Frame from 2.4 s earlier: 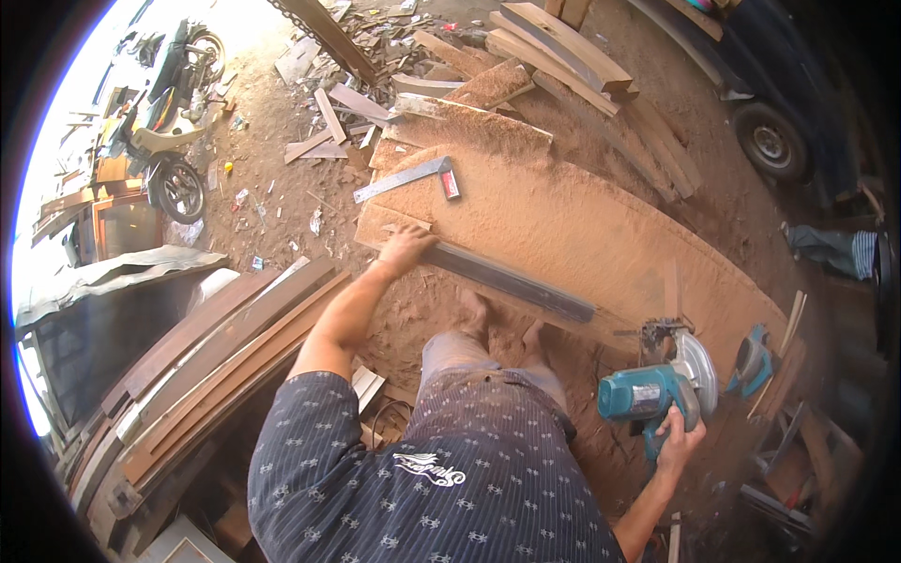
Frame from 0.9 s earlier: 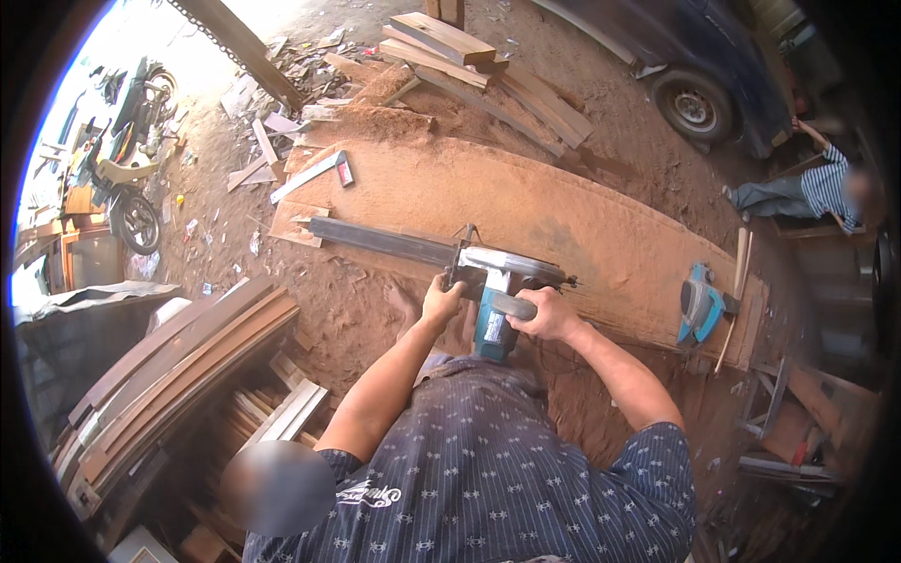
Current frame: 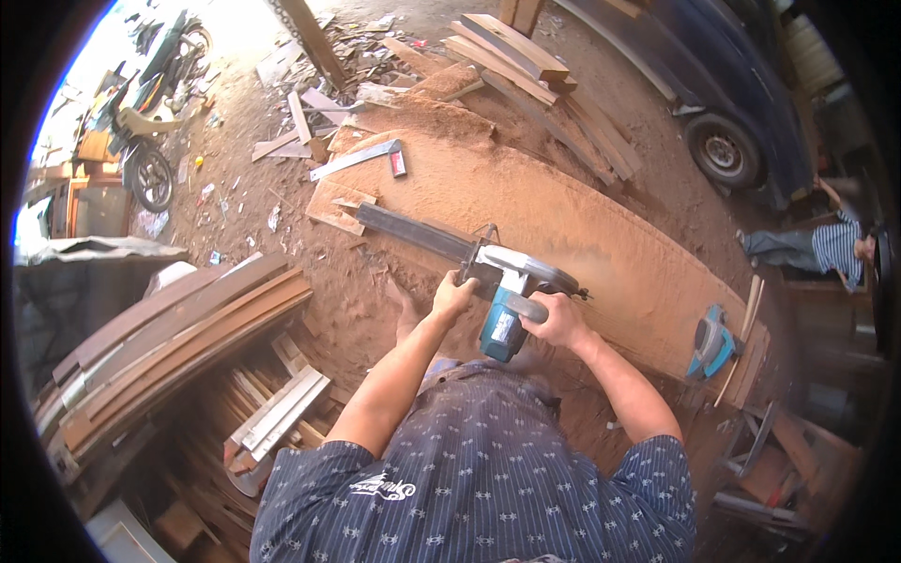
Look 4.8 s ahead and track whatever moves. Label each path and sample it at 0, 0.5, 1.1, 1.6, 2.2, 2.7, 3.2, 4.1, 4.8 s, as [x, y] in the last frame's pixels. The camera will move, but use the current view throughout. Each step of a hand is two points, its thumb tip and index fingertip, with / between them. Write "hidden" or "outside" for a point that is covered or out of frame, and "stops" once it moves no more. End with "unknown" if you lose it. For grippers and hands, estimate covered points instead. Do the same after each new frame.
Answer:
teal circular saw: [511, 294] [482, 286] [429, 265] [402, 257] [391, 255] [389, 247] [374, 242] [378, 212] [692, 326]
left hand: [474, 281]/[465, 276] [444, 273]/[437, 268] [397, 255]/[398, 253] [367, 245]/[371, 244] [341, 246]/[347, 245] [361, 241]/[359, 240] [348, 237]/[348, 237] [320, 209]/[329, 217] [491, 285]/[502, 263]
right hand: [524, 318]/[529, 308] [491, 312]/[496, 300] [431, 291]/[443, 281] [392, 276]/[398, 267] [371, 276]/[377, 268] [387, 275]/[394, 260] [366, 265]/[377, 254] [370, 239]/[386, 230] [686, 328]/[687, 327]

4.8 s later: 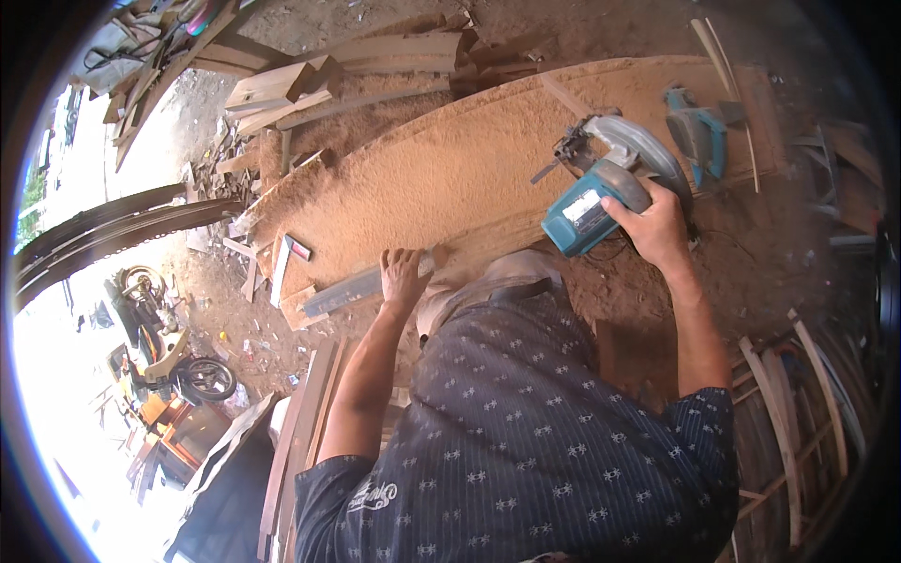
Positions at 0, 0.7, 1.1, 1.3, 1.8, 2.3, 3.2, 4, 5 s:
teal circular saw: [617, 186] [533, 89] [528, 134] [544, 125] [541, 125] [547, 123] [548, 125] [563, 133] [509, 263]
left hand: [430, 275]/[422, 252] [446, 259]/[415, 245] [484, 172]/[486, 188] [511, 134]/[519, 159] [516, 123]/[543, 144] [524, 121]/[538, 145] [465, 175]/[467, 183] [409, 286]/[414, 280] [451, 255]/[462, 256]
right hand: [606, 199]/[615, 188] [520, 151]/[505, 137] [539, 199]/[538, 187] [536, 185]/[527, 189] [530, 168]/[529, 175] [528, 166]/[537, 166] [527, 163]/[542, 171] [555, 190]/[559, 188] [534, 300]/[523, 269]

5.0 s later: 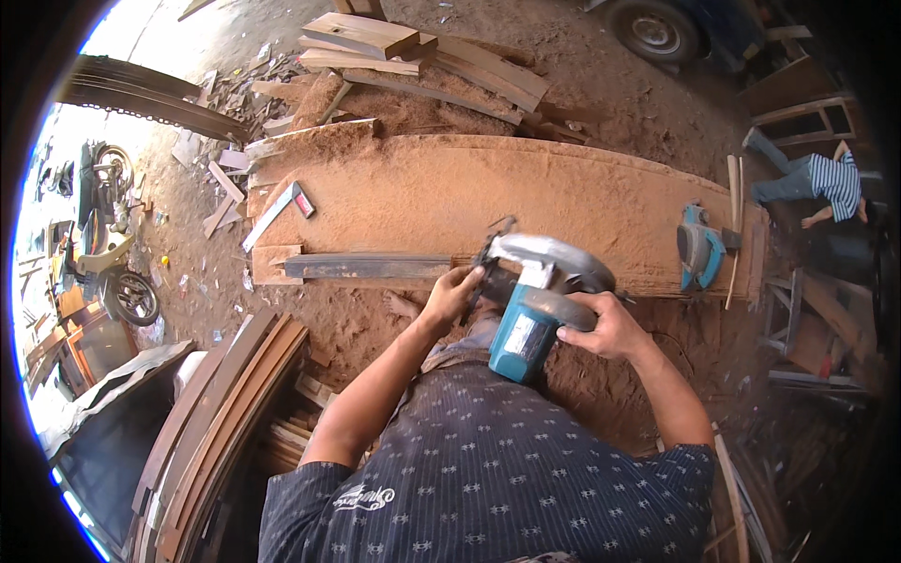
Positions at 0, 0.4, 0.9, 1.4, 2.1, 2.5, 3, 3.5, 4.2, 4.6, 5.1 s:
teal circular saw: [538, 296] [508, 301] [490, 297] [464, 296] [393, 296] [353, 295] [312, 293] [286, 294] [253, 299] [276, 304] [590, 256]
left hand: [480, 269]/[480, 274] [467, 295]/[461, 293] [453, 291]/[448, 288] [436, 288]/[431, 287] [387, 284]/[385, 283] [358, 284]/[357, 284] [327, 283]/[328, 281] [302, 281]/[305, 280] [267, 287]/[271, 288] [288, 282]/[298, 277] [362, 243]/[360, 235]
right hand: [564, 333]/[558, 304] [537, 335]/[528, 315] [520, 325]/[512, 308] [499, 321]/[495, 305] [436, 315]/[436, 302] [396, 313]/[395, 300] [354, 310]/[354, 300] [321, 307]/[321, 297] [283, 309]/[279, 294] [342, 307]/[342, 279] [612, 235]/[604, 203]

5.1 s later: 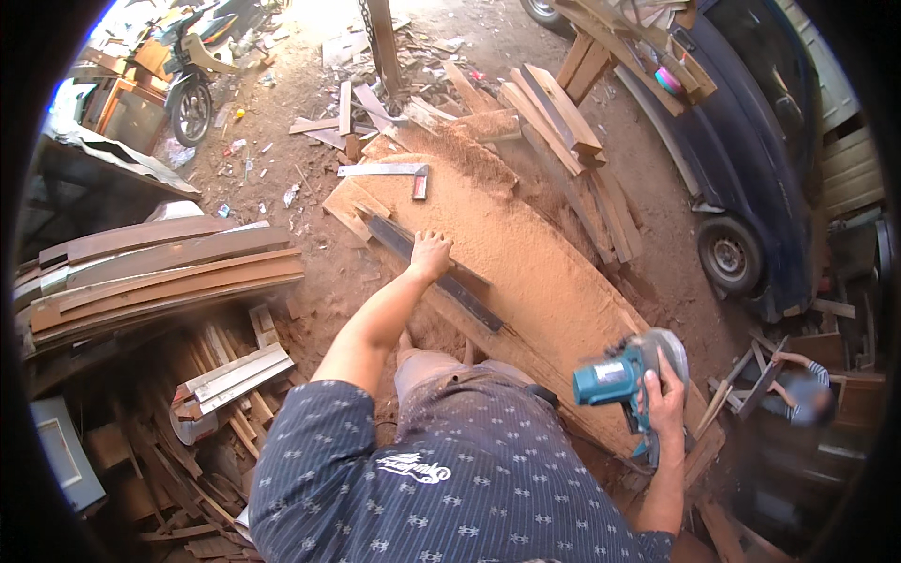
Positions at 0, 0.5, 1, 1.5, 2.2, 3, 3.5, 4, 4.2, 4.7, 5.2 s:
teal circular saw: [633, 377] [661, 414] [652, 406] stops
wooden beam with a dark edge: [436, 274] [436, 274] [436, 274] [436, 274] [441, 275] [536, 287] [535, 287] [536, 291] [548, 225] [556, 108] [569, 108]
thin pale wooden offcut board: [453, 262] [476, 191] [454, 243] [413, 266] hidden hidden hidden hidden hidden hidden hidden
left hand: [445, 255]/[447, 248] [458, 199]/[458, 194] [421, 197]/[424, 199] [376, 270]/[391, 265] [405, 323]/[414, 326] [529, 295]/[543, 289] [528, 297]/[528, 297] [557, 354]/[528, 323] [500, 351]/[484, 333] [441, 478]/[436, 481] [423, 443]/[409, 442]
right hand: [648, 374]/[651, 352] [616, 412]/[619, 409] [584, 343]/[586, 333] [445, 274]/[444, 266] [478, 333]/[489, 301] [575, 335]/[590, 303] [585, 317]/[576, 305] [545, 328]/[554, 298] [571, 252]/[571, 234] [568, 126]/[582, 114] [483, 180]/[490, 167]

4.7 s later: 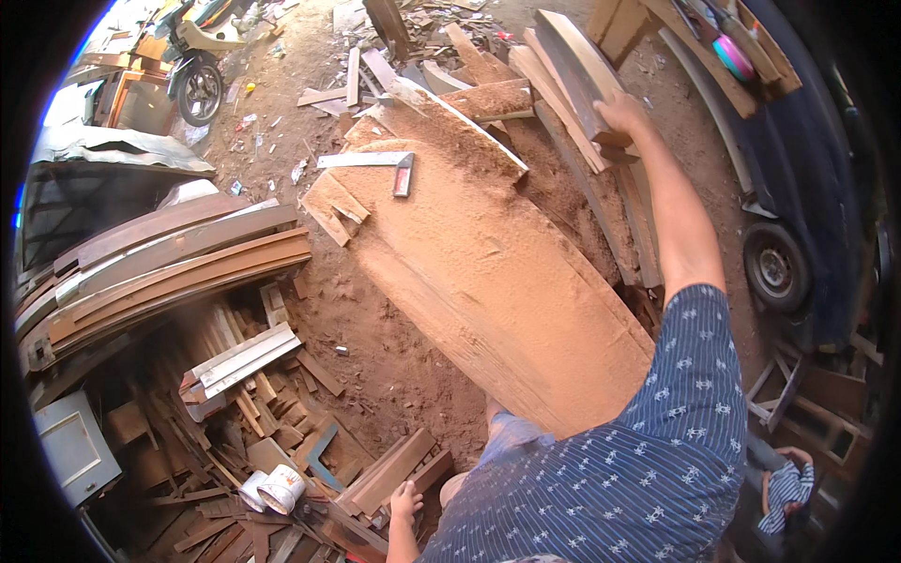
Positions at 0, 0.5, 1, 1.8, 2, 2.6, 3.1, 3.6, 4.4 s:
white-painted wooden beam: [458, 129] [456, 120] [485, 183] [499, 306] [501, 302] [500, 354] [509, 333] [502, 344] [471, 336]
left hand: [411, 482]/[408, 481] [389, 454]/[380, 448] [401, 469]/[398, 464] [381, 430]/[377, 423] [382, 431]/[380, 425] [463, 377]/[477, 368] [456, 326]/[482, 329] [474, 343]/[496, 340] [474, 389]/[467, 367]
right hand: [596, 104]/[617, 88] [486, 164]/[500, 146] [507, 227]/[499, 232] [517, 369]/[534, 346] [517, 369]/[536, 337] [525, 378]/[487, 367] [558, 314]/[499, 310] [537, 353]/[492, 347] [468, 377]/[479, 344]

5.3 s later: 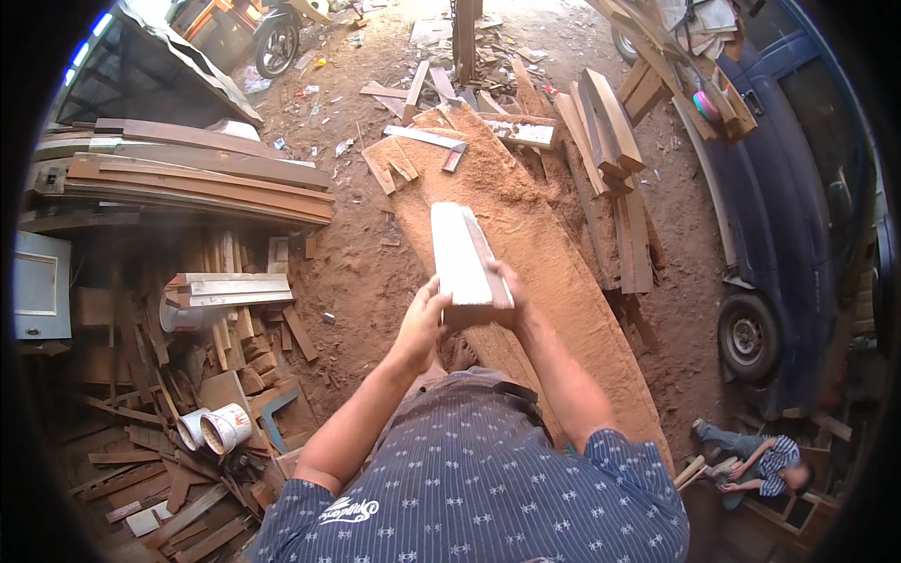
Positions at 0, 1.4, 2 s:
white-painted wooden beam: [469, 263] [466, 274] [452, 254]
left hand: [447, 292]/[447, 280] [451, 287]/[459, 291] [465, 307]/[453, 286]
right hand: [488, 261]/[454, 265] [478, 267]/[469, 269] [445, 276]/[457, 257]

